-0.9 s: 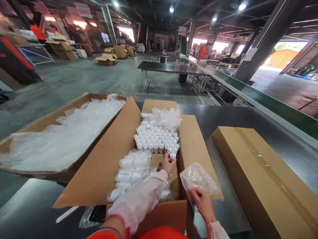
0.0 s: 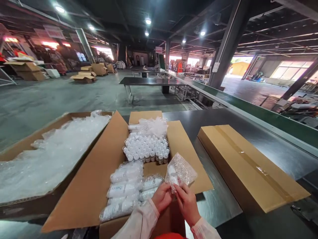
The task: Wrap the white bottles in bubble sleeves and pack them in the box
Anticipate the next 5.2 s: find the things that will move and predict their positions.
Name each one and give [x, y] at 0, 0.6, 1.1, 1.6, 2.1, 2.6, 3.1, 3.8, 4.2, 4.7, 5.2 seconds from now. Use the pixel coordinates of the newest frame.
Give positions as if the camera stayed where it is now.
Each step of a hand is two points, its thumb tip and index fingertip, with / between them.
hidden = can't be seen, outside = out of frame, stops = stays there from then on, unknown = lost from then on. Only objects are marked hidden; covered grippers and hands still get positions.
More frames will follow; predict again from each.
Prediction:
bubble wrap sleeve: [181, 171] [174, 174] [168, 184] [166, 182] [172, 173] [171, 176] [164, 192] [159, 186] [157, 194] [152, 188] [152, 188]
white bottle: [173, 178] [168, 180] [166, 182] [165, 185] [170, 180] [166, 189] [161, 192] [157, 188] [155, 194] [150, 186] [150, 186]
right hand: [177, 191]/[172, 184] [167, 194]/[161, 188] [164, 195]/[158, 186] [173, 174]/[168, 175] [174, 162]/[177, 156] [171, 188]/[165, 179] unknown

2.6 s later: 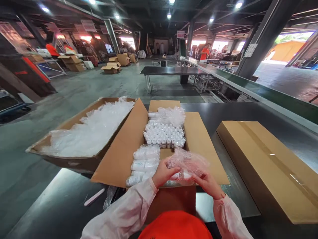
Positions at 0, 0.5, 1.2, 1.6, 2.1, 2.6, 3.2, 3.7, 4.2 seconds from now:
bubble wrap sleeve: [188, 165] [181, 177] [175, 171] [171, 178] [167, 172] stops
white bottle: [183, 175] [178, 176] [173, 172] [170, 177] [166, 170] stops
bubble wrap sleeve: hidden hidden hidden hidden hidden [167, 114] [166, 150] [181, 158] [202, 159]
left hand: [182, 168]/[179, 162] [168, 163]/[162, 162] [170, 175]/[172, 177] [168, 185]/[163, 179] [172, 151]/[169, 148] [165, 115]/[165, 115] [157, 143]/[159, 145] [158, 140]/[157, 140] [150, 139]/[148, 137]

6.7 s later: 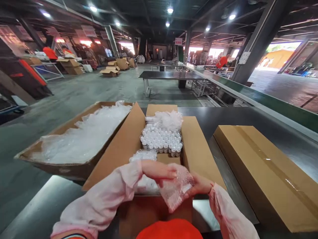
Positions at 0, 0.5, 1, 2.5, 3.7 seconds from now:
bubble wrap sleeve: [176, 187] [179, 168] [174, 171] [163, 164] [161, 161]
white bottle: [183, 190] [175, 179] [173, 175] [163, 166] hidden
right hand: [188, 193]/[182, 186] [184, 182]/[182, 179] [182, 171]/[180, 170] [168, 165]/[166, 165] [178, 156]/[179, 151]

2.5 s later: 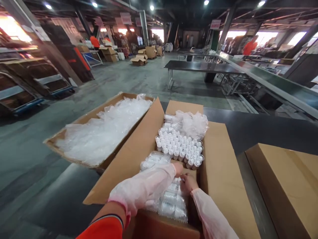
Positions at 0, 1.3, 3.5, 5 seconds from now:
bubble wrap sleeve: hidden [183, 184] [208, 215] [193, 213]
left hand: [186, 167]/[185, 167] [178, 159]/[177, 163] [185, 204]/[188, 190] unknown
right hand: [181, 182]/[178, 180] [199, 191]/[201, 178] [192, 218]/[189, 208] [183, 229]/[178, 229]

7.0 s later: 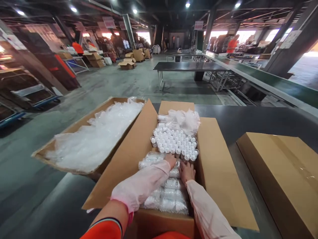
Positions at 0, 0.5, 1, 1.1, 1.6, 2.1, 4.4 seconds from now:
bubble wrap sleeve: hidden hidden [175, 114] [174, 117] [182, 183] [241, 180] [192, 224]
white bottle: hidden hidden hidden hidden hidden [161, 151] outside
left hand: [175, 163]/[176, 163] [183, 139]/[184, 139] [174, 112]/[173, 109] [173, 118]/[171, 113] [171, 171]/[173, 161] [164, 152]/[161, 150] [184, 213]/[192, 193]
right hand: [180, 169]/[179, 164] [181, 171]/[180, 163] [189, 171]/[188, 166] [193, 161]/[191, 157] [201, 178]/[190, 177] [239, 186]/[237, 180] [203, 222]/[203, 218]

